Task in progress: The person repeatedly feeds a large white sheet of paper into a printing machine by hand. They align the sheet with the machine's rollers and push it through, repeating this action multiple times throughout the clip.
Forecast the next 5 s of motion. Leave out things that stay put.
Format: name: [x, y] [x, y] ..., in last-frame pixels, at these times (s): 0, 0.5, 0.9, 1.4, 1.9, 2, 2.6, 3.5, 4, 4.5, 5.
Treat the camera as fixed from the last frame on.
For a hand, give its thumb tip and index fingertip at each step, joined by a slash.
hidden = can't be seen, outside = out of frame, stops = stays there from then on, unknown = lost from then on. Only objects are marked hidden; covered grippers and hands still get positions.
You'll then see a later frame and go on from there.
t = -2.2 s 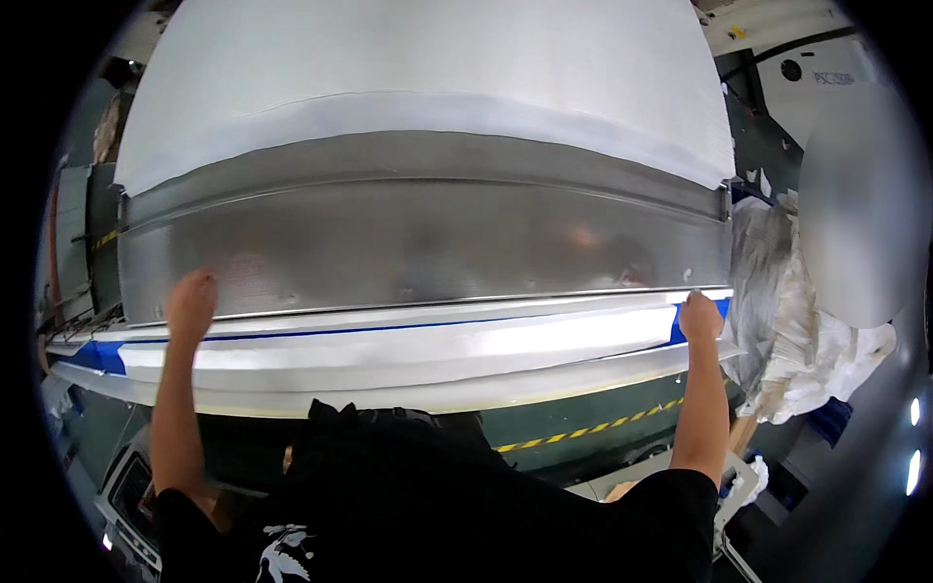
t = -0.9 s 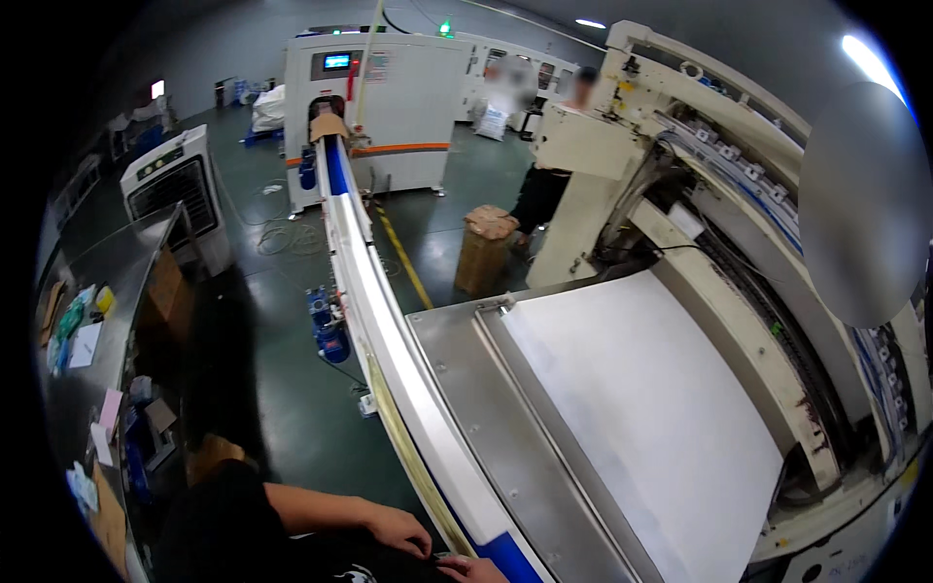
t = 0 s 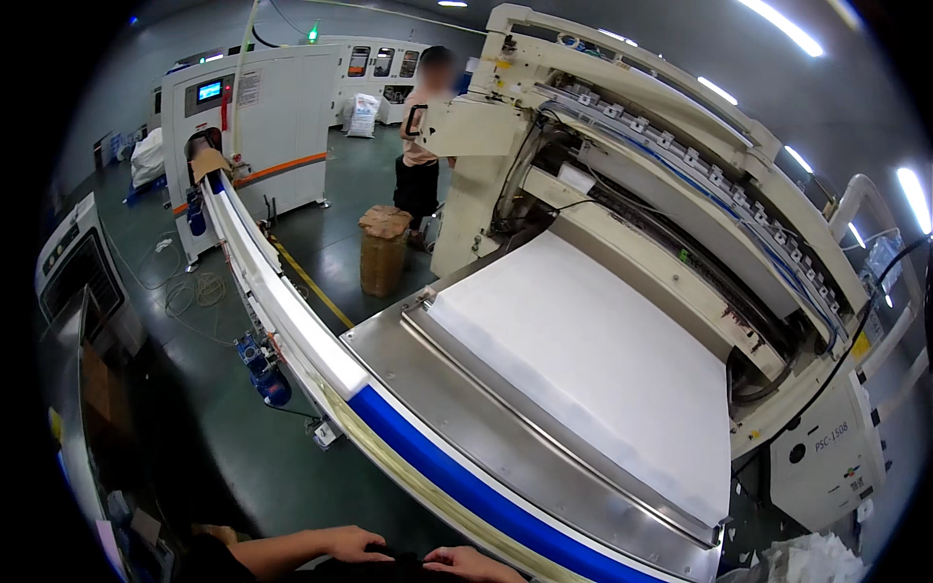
left hand: [391, 562]/[382, 555] [352, 572]/[353, 575] [382, 566]/[374, 573] [399, 565]/[407, 562] [405, 571]/[400, 570] [402, 571]/[399, 568] [387, 568]/[392, 564] [392, 565]/[393, 564] [405, 560]/[404, 559] [403, 558]/[409, 554] [395, 563]/[404, 564]
right hand: [425, 567]/[424, 564] [434, 570]/[430, 569] outside/[449, 581] outside [431, 575]/[428, 571] [426, 575]/[424, 570] [416, 560]/[416, 556] [435, 557]/[433, 556] [429, 557]/[428, 555] [424, 555]/[424, 553] [418, 556]/[418, 554]

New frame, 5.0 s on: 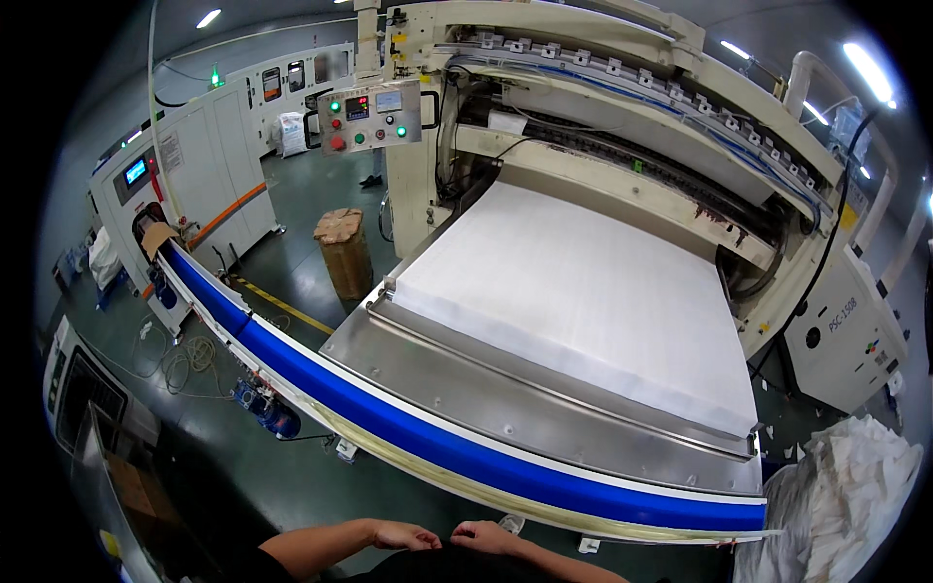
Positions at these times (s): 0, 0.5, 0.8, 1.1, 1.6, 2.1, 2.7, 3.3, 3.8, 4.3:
left hand: [430, 554]/[440, 553] [442, 543]/[439, 537] [450, 525]/[447, 518] [477, 511]/[477, 506] [515, 508]/[512, 502] [476, 451]/[477, 444] [436, 353]/[428, 339] [438, 352]/[431, 337] [406, 304]/[405, 284] [404, 312]/[403, 298]
right hand: [451, 541]/[453, 538] [454, 537]/[456, 536] [462, 529]/[463, 531] [482, 510]/[481, 521] [526, 499]/[522, 500] [511, 471]/[511, 472] [459, 321]/[462, 325] [423, 288]/[430, 290] stops

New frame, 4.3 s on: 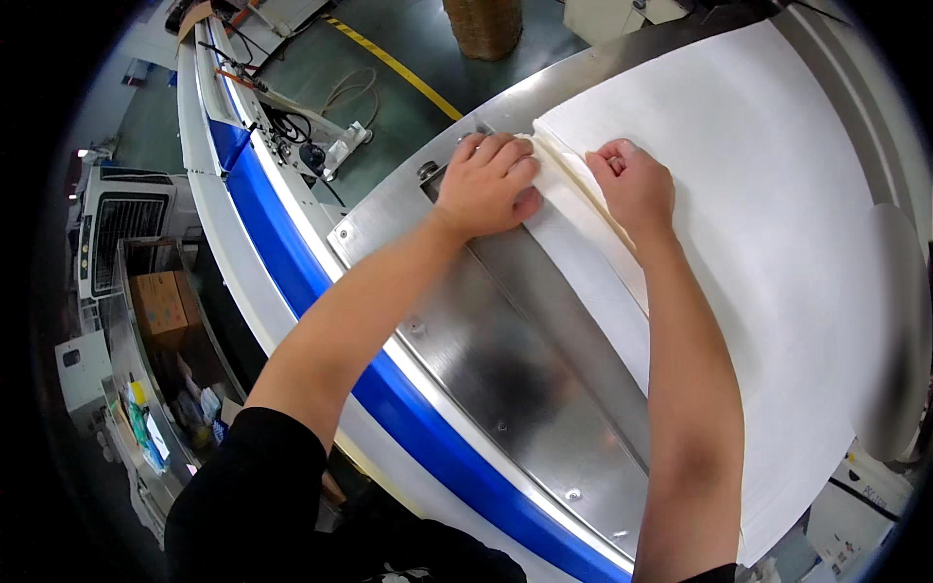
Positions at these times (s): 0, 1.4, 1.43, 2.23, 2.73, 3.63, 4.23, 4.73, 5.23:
long stack of folded white paper: [612, 277] [633, 430] [634, 432] [532, 510] [494, 493] [475, 465] stops
left hand: [529, 195]/[537, 167] [406, 65]/[414, 62] [415, 74]/[423, 71] [287, 257]/[301, 251] [297, 276]/[294, 266] [387, 300]/[388, 277] [532, 294]/[533, 264] [538, 304]/[540, 271] [535, 295]/[541, 260]
right hand: [596, 159]/[603, 165] [729, 557]/[730, 557] [729, 561]/[730, 559] outside outside outside [644, 461]/[648, 457] [592, 159]/[598, 161] [597, 155]/[602, 159]

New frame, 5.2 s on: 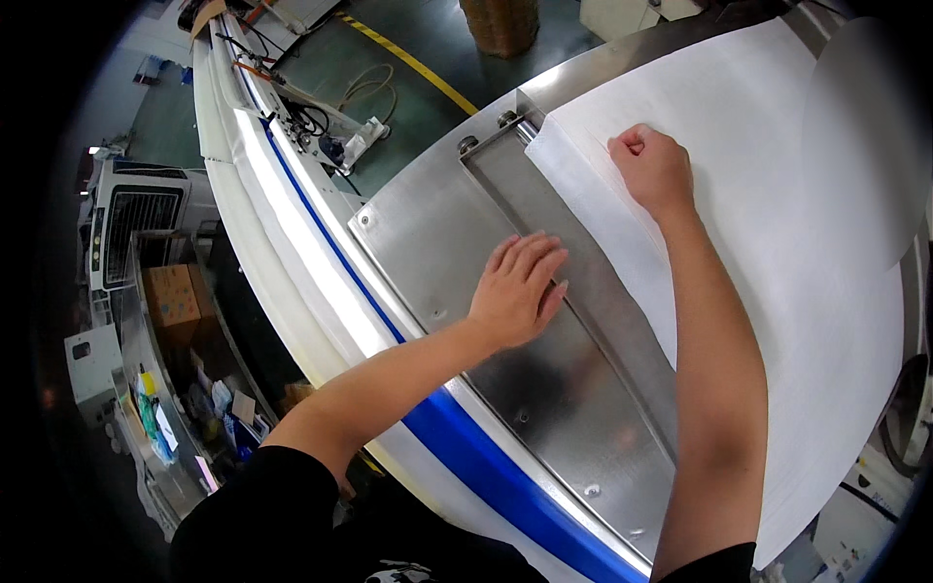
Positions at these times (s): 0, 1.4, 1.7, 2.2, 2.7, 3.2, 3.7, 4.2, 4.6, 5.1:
long stack of folded white paper: hidden [690, 395] [706, 440] [698, 405] [677, 340] [648, 291] [634, 280] [643, 322] [684, 395] [704, 456]
left hand: [558, 282]/[563, 247] [520, 153]/[539, 145] [493, 101]/[500, 100] [509, 136]/[541, 123] [529, 166]/[562, 142] [541, 172]/[566, 149] [544, 171]/[568, 149] [526, 188]/[552, 159] [506, 159]/[540, 146] [459, 85]/[466, 84]
right hand: [618, 142]/[622, 147] [756, 492]/[743, 499] [763, 530]/[748, 536] [750, 557]/[754, 551] [768, 466]/[768, 455] [621, 179]/[628, 183] [623, 175]/[630, 179] [618, 213]/[627, 213] [744, 470]/[733, 475] [751, 550]/[750, 549]

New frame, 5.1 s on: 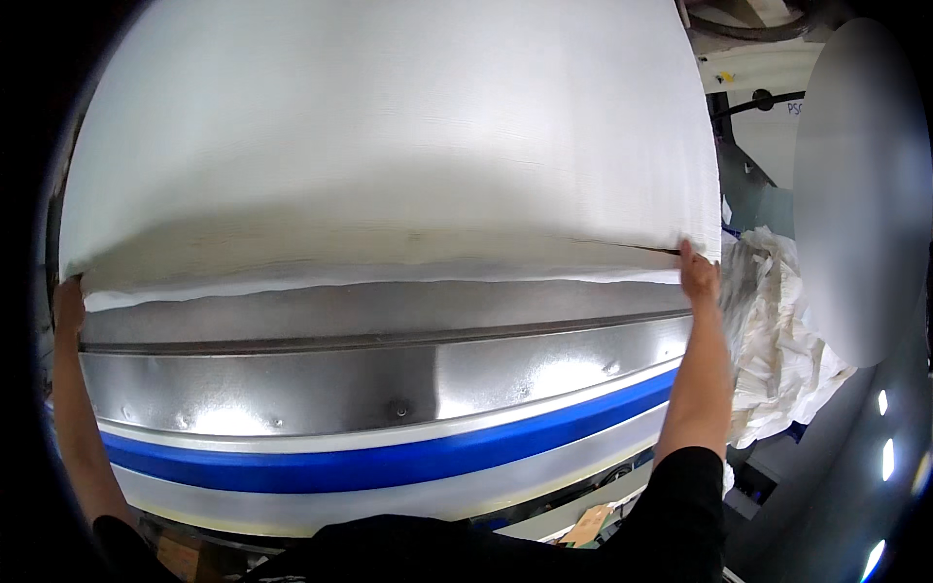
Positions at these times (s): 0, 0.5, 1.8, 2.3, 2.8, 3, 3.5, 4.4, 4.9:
long stack of folded white paper: [394, 259] [376, 269] [314, 468] [369, 476] [266, 412] stops
left hand: [77, 282]/[81, 273] [80, 287]/[83, 281] [113, 451]/[109, 448] [127, 424]/[121, 411] [129, 401]/[124, 391] [127, 360]/[125, 355] [76, 270]/[89, 274] [84, 287]/[79, 294] [111, 307]/[101, 302]
right hand: [685, 256]/[687, 256] [705, 284]/[704, 270] [678, 401]/[680, 399] [658, 429]/[658, 406] [615, 398]/[622, 396] [566, 388]/[568, 383] [188, 332]/[181, 313] [155, 324]/[160, 314] [91, 244]/[101, 236]

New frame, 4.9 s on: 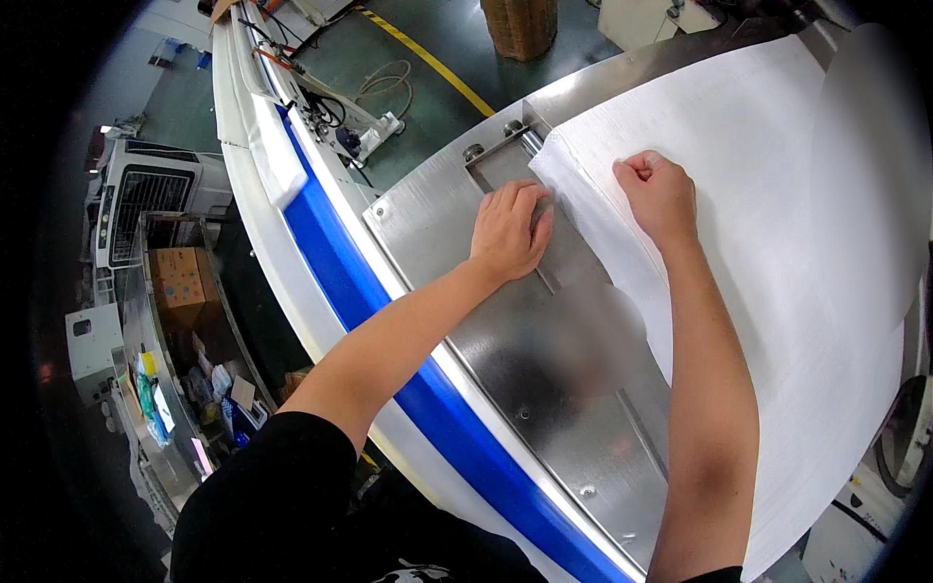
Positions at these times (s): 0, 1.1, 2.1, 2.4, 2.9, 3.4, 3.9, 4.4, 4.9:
long stack of folded white paper: hidden [662, 342] [640, 419] [650, 416] [628, 432] [503, 479] [506, 490] [480, 449] [480, 449]
left hand: [547, 213]/[546, 192] [531, 192]/[555, 169] [441, 76]/[450, 78] [493, 116]/[499, 110] [387, 155]/[407, 151] [319, 287]/[321, 279] [339, 217]/[350, 196] [407, 226]/[423, 201] [565, 279]/[571, 251]
right hand: [623, 166]/[628, 174] [635, 257]/[647, 254] [734, 567]/[735, 564] outside/[737, 577] outside outside outside outside [663, 510]/[665, 509]

